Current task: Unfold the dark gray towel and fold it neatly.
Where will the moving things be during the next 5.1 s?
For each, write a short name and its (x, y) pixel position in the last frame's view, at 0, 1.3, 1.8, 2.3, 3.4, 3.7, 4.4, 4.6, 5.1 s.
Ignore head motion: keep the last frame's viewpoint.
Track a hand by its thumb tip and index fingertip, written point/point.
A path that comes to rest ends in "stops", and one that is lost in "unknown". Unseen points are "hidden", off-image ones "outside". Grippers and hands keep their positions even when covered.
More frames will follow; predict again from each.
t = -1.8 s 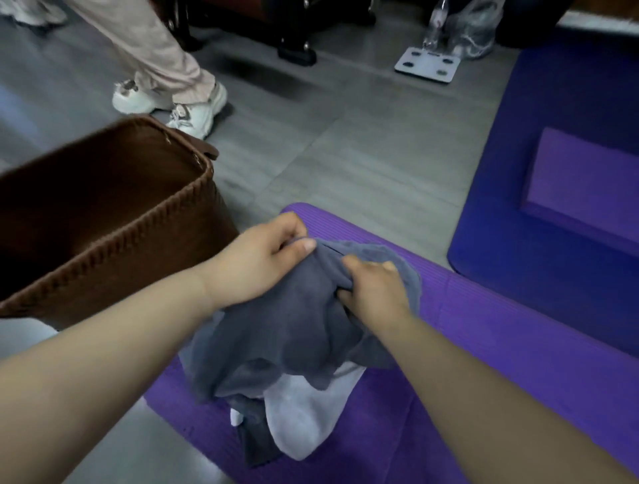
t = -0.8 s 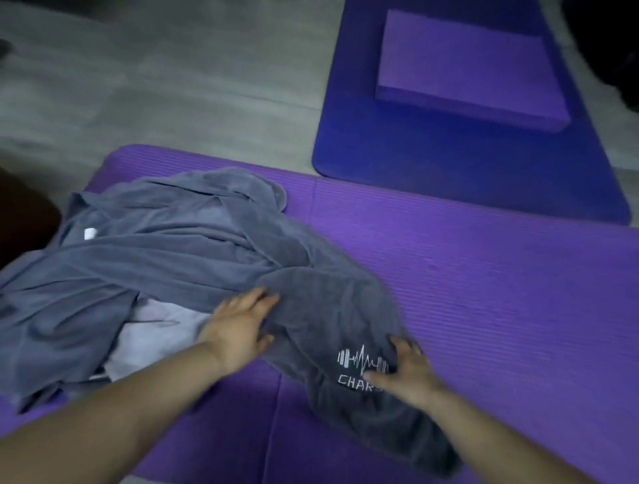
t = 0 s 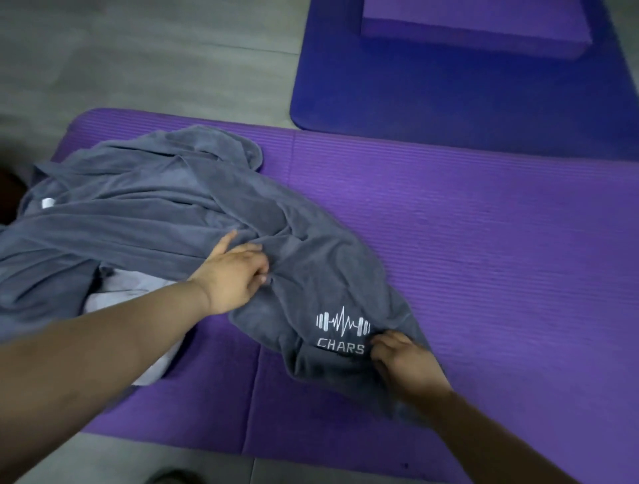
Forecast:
dark gray towel with white logo: (280, 259) (545, 301) (523, 322) (542, 325) (501, 277) (479, 278) (475, 283) (478, 280) (465, 301)
left hand: (280, 275)/(268, 272) outside/(608, 145) (460, 291)/(446, 263) (464, 279)/(446, 278) (331, 297)/(337, 250) (272, 287)/(261, 257) (254, 360)/(244, 345) (287, 286)/(286, 241) (278, 422)/(276, 411)
right hand: (369, 361)/(373, 362) outside outside outside (512, 321)/(493, 308) (533, 321)/(544, 324) (501, 359)/(509, 354) (448, 325)/(438, 280) (492, 373)/(500, 377)

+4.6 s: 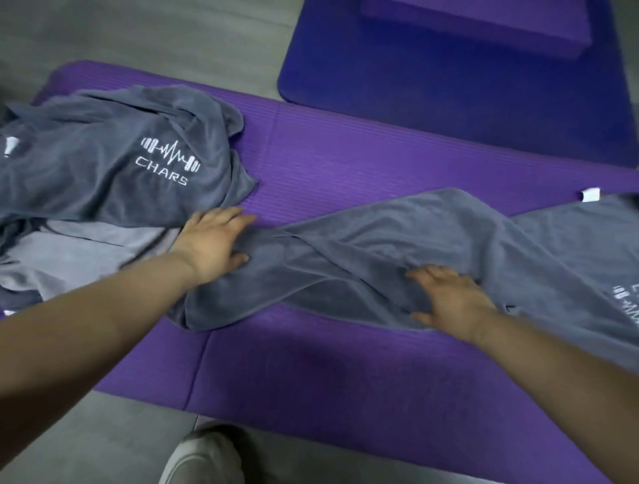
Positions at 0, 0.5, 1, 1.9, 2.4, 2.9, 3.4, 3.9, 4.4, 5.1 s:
dark gray towel with white logo: (439, 261) (421, 279) (399, 295) (416, 247) (429, 253) (416, 253) (438, 255) (457, 253) (522, 273) (514, 290)
left hand: (248, 250)/(253, 206) (218, 377)/(220, 369) (203, 225)/(208, 218) (280, 201)/(273, 169) (252, 210)/(256, 204) (246, 284)/(234, 266) (286, 272)/(273, 277) (481, 311)/(500, 277) (588, 346)/(539, 335) (539, 310)/(497, 275)
right hand: (405, 304)/(402, 260) (442, 354)/(447, 356) (388, 225)/(385, 196) (446, 223)/(454, 191) (463, 309)/(459, 267) (451, 302)/(451, 265) (529, 326)/(527, 297) outside outside outside

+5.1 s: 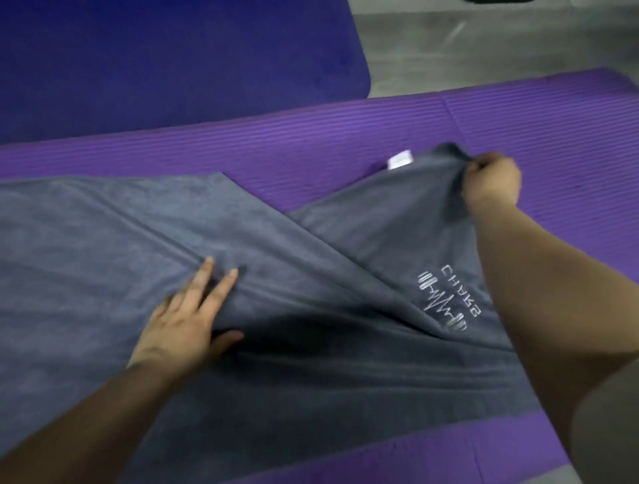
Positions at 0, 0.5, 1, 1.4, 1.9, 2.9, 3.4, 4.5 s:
dark gray towel with white logo: (230, 309) (231, 292) (189, 313) (157, 318) (118, 331) outside (51, 383) (373, 302)
left hand: (251, 329)/(225, 291) (251, 297)/(208, 239) (87, 341)/(102, 284) outside outside outside outside outside/(369, 440)
right hand: (482, 164)/(476, 163) (410, 209)/(425, 182) (277, 286)/(273, 227) (24, 413)/(47, 351) (28, 426)/(71, 374) outside outside/(12, 247) (515, 396)/(527, 399)

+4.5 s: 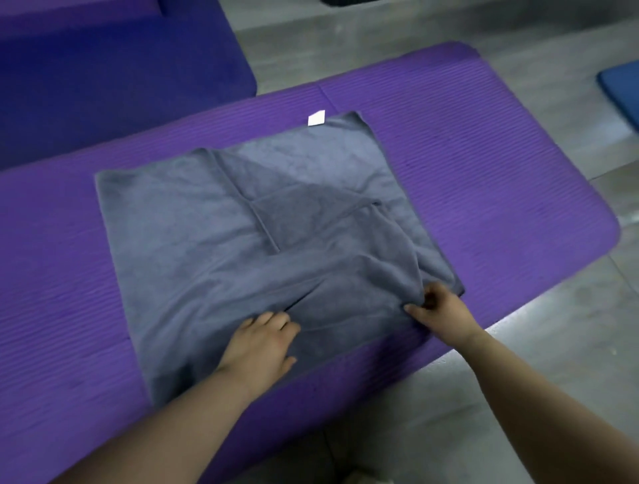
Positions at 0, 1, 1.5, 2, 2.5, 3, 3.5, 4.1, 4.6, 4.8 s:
dark gray towel with white logo: (275, 254) (273, 251) (281, 258) (277, 257) (295, 250) (287, 255) (272, 259) (269, 284) (268, 275) (266, 272)
left hand: (287, 408)/(287, 363) (230, 409)/(272, 363) (204, 418)/(220, 405) (247, 314)/(240, 282) (270, 267)/(256, 227) (236, 244)/(214, 202) (230, 256)/(204, 214) (189, 261)/(175, 232) (107, 221)/(103, 218) (104, 221)/(82, 206)
right hand: (403, 305)/(412, 305) (440, 289)/(447, 292) (447, 270)/(470, 273) (324, 162)/(327, 162) (364, 110)/(380, 114) (413, 218)/(413, 223) (386, 274)/(405, 255) (457, 267)/(459, 267) (326, 266)/(331, 236) (323, 262)/(332, 236)

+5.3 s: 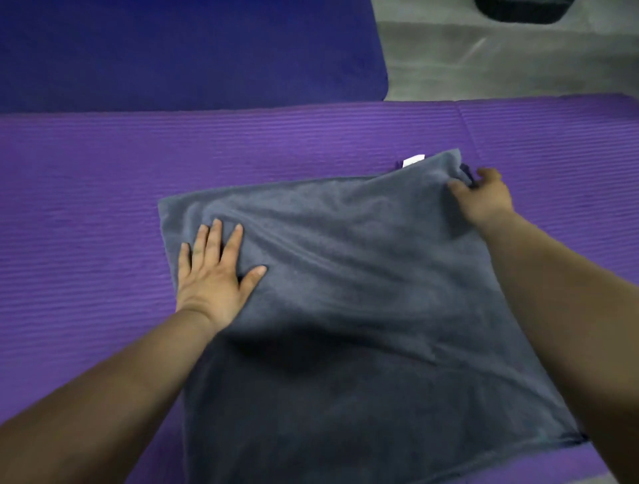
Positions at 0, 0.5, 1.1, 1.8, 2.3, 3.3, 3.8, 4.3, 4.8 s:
dark gray towel with white logo: (354, 314) (343, 303) (348, 320) (345, 323) (325, 347) (289, 344) (271, 359) (259, 356) (252, 359)
left hand: (261, 259)/(235, 216) (267, 259)/(239, 213) (236, 359)/(192, 307) (308, 471)/(310, 401) (380, 289)/(374, 281) (281, 268)/(279, 225) (224, 288)/(222, 223) (194, 255)/(187, 215) (168, 307)/(150, 254)
right hand: (446, 177)/(471, 170) (441, 187)/(478, 151) (520, 360)/(551, 350) (560, 391)/(560, 381) (351, 450)/(332, 392) outside/(268, 418) outside/(238, 459) outside outside/(210, 453)

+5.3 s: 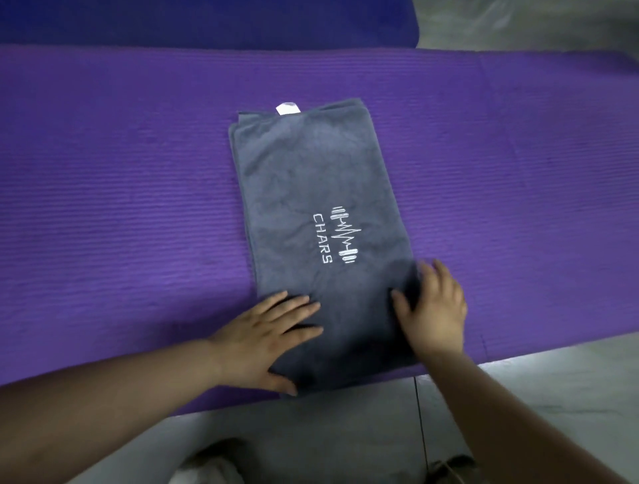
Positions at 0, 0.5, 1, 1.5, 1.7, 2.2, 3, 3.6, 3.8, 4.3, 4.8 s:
dark gray towel with white logo: (324, 239) (327, 242) (329, 237) (293, 270) (305, 271) (334, 282) (321, 268) (302, 242) (303, 242) (296, 236) (299, 237)
left hand: (294, 385)/(308, 325) (228, 228)/(264, 200) (243, 230)/(237, 228) (223, 287)/(219, 244) (207, 198)/(224, 188) (301, 154)/(309, 147) (272, 165)/(248, 159) (322, 183)/(316, 143) (325, 232)/(321, 181) (277, 352)/(283, 297) (288, 339)/(299, 337)
right hand: (394, 288)/(416, 265) (293, 332)/(303, 298) (301, 301)/(295, 272) (339, 340)/(318, 325) (355, 346)/(339, 327) (393, 335)/(401, 331) (357, 285)/(366, 281) (327, 285)/(342, 263) (338, 323)/(353, 309) (348, 396)/(314, 334) (340, 385)/(325, 331)

